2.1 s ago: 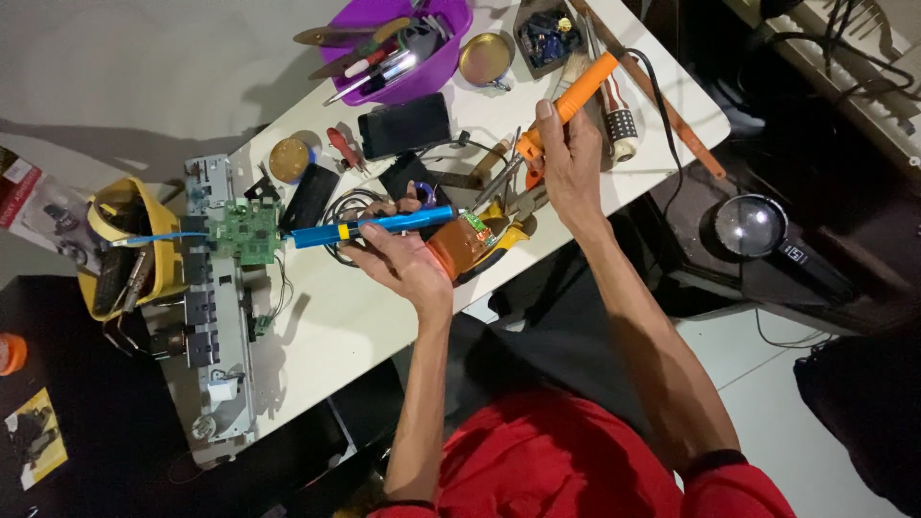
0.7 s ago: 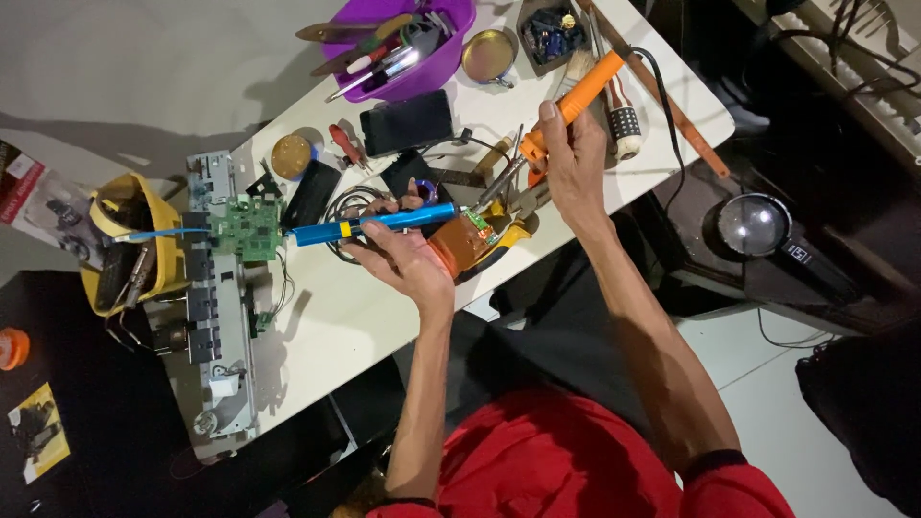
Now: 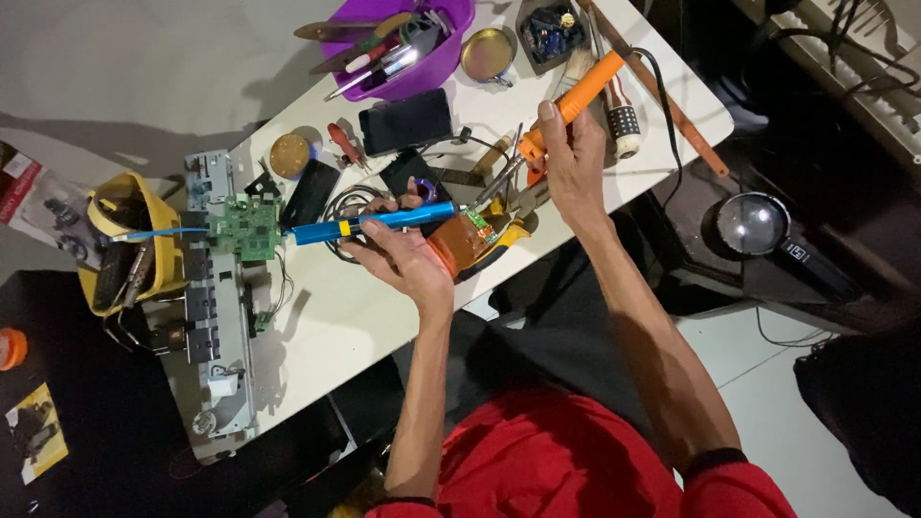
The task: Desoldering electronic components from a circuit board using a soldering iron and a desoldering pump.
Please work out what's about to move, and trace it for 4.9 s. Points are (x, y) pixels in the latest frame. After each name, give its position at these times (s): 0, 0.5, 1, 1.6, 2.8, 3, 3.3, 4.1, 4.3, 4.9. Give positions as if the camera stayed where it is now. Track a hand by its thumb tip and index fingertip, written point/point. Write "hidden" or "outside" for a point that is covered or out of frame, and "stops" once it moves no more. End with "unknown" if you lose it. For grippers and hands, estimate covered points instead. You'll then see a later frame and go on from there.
orange soldering iron: (558, 121) (561, 120) (566, 121) (579, 155) (585, 201) (581, 200) (590, 167) (506, 178) (513, 176) (508, 160)
right hand: (555, 105)/(548, 128) (559, 106)/(552, 129) (566, 108)/(557, 127) (583, 147)/(569, 162) (584, 190)/(572, 198) (581, 185)/(569, 195) (567, 167)/(565, 148) (489, 204)/(488, 193) (490, 203)/(492, 192) (488, 192)/(489, 169)

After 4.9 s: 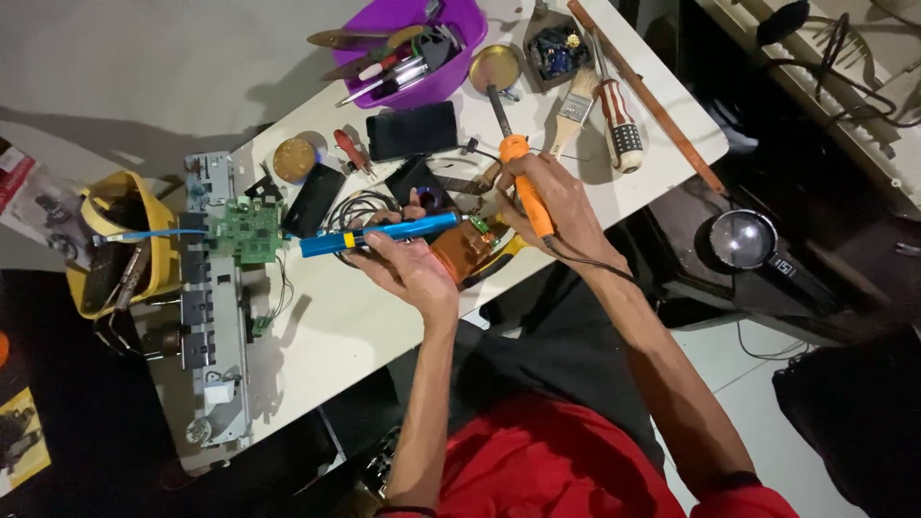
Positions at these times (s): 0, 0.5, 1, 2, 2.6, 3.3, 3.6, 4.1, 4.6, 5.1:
orange soldering iron: (521, 170) (523, 177) (516, 192) (526, 173) (609, 159) (591, 161) (586, 158) stops
blue desoldering pump: (381, 233) (383, 210) (450, 219) (454, 219) (388, 183) (387, 210) stops
left hand: (373, 225)/(339, 220) (417, 210)/(392, 196) (472, 275)/(429, 224) (481, 275)/(437, 224) (358, 178)/(367, 152) (379, 204)/(369, 181) (376, 201)/(354, 191) (376, 202)/(377, 192) (373, 200)/(374, 192) (368, 200)/(382, 192)
right hand: (499, 200)/(502, 178) (496, 207)/(498, 183) (498, 208)/(497, 197) (499, 205)/(506, 176) (626, 153)/(586, 133) (589, 143)/(571, 165) (582, 140)/(571, 165) (575, 141)/(568, 165) stops

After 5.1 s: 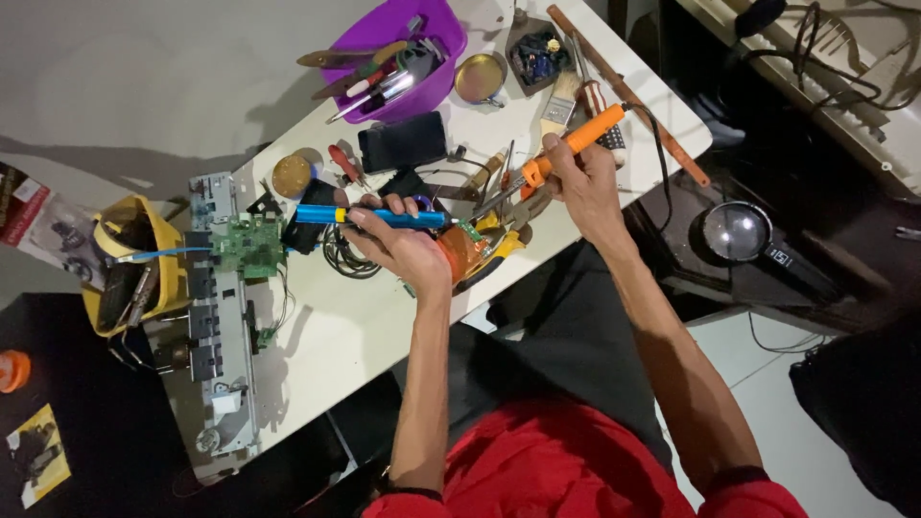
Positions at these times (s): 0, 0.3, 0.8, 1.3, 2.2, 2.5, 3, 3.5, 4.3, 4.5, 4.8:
orange soldering iron: (560, 154) (561, 154) (559, 155) (561, 154) (561, 155) (559, 155) (560, 155) (562, 157) (565, 185) (568, 230) (550, 289)
right hand: (549, 137)/(554, 169) (551, 135)/(554, 169) (547, 136)/(552, 171) (550, 135)/(553, 169) (551, 134)/(557, 172) (548, 137)/(553, 169) (550, 137)/(553, 171) (553, 139)/(555, 173) (557, 174)/(550, 187) (553, 217)/(554, 219) (530, 284)/(531, 266)

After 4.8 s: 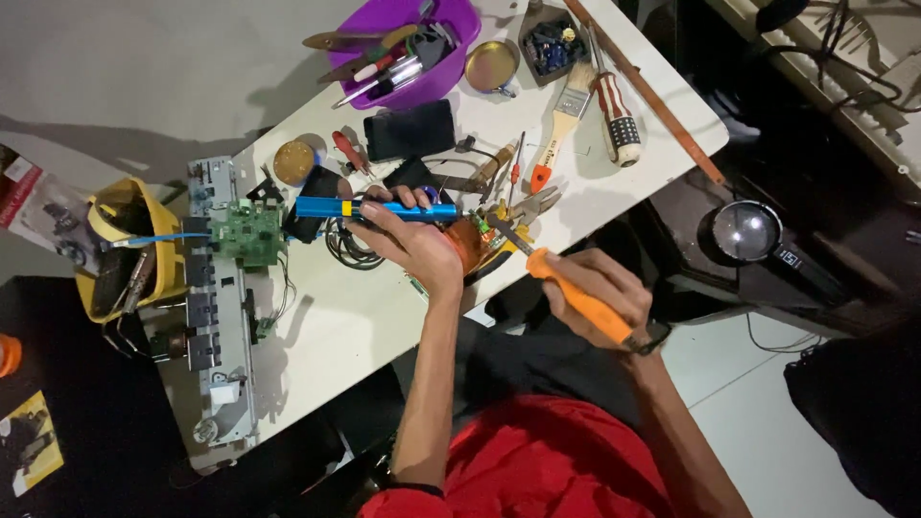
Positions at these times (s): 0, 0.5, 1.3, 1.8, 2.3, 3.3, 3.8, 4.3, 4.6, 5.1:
orange soldering iron: (563, 285) (550, 292) (548, 292) (550, 293) (549, 294) (546, 294) stops
blue desoldering pump: (378, 210) (376, 211) (381, 209) (381, 210) (382, 209) (385, 207) (386, 198) (389, 182) stops
left hand: (366, 202)/(370, 196) (362, 201)/(365, 193) (367, 202)/(375, 195) (367, 202)/(375, 195) (366, 200)/(373, 192) (375, 196)/(362, 187) (379, 185)/(357, 174) (393, 181)/(361, 159) (400, 182)/(371, 162) (395, 186)/(357, 160)
right hand: (542, 279)/(544, 261) (534, 291)/(535, 277) (533, 293)/(533, 285) (533, 293)/(530, 283) (533, 294)/(530, 285) (544, 306)/(527, 284) (534, 298)/(525, 282) stops

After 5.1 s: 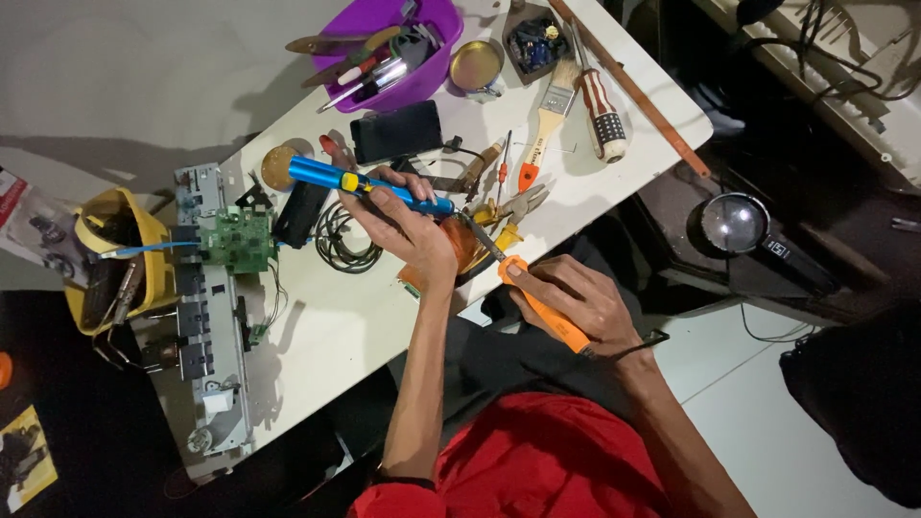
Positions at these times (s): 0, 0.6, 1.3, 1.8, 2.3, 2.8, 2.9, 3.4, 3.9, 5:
orange soldering iron: (531, 289) (530, 288) (597, 285) (650, 285) (657, 302) (700, 315) (712, 319) (695, 302) (594, 107) outside
blue desoldering pump: (374, 189) (374, 183) (335, 226) (338, 272) (378, 276) (437, 244) (455, 238) (435, 275) (352, 339) (442, 294)
left hand: (381, 190)/(342, 165) (390, 182)/(357, 163) (290, 249)/(338, 222) (245, 299)/(347, 296) (274, 281)/(371, 303) (343, 229)/(422, 269) (359, 216)/(436, 263) (344, 263)/(431, 299) (264, 347)/(355, 357) (389, 291)/(462, 292)
right hand: (522, 294)/(512, 278) (522, 290)/(512, 279) (585, 280)/(586, 269) (653, 281)/(654, 259) (658, 290)/(658, 265) (683, 296)/(686, 273) (690, 297)/(693, 273) (674, 281)/(673, 262) (582, 95)/(587, 81) outside

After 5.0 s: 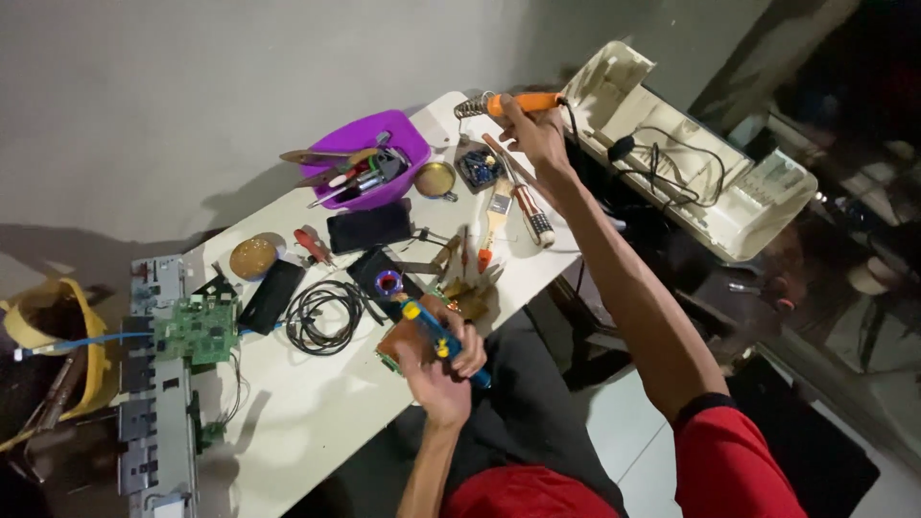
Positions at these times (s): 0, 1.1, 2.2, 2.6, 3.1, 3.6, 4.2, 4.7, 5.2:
orange soldering iron: (511, 104) (511, 123) stops
blue desoldering pump: (446, 342) (677, 293) (652, 303) (653, 311) (659, 312) (663, 311) (643, 311) (638, 316) (648, 316)
left hand: (400, 343)/(462, 341) (690, 300)/(689, 286) (645, 314)/(647, 290) (642, 330)/(651, 312) (644, 328)/(670, 328) (619, 334)/(646, 330) (640, 326)/(648, 326) (629, 334)/(650, 295) (672, 297)/(671, 293)
right hand: (505, 96)/(500, 112) (717, 293)/(698, 282) (662, 307)/(668, 283) (655, 317)/(666, 297) (660, 323)/(670, 305) (658, 322)/(668, 305) (643, 315)/(632, 302) (636, 316)/(625, 299) (654, 304)/(622, 310)

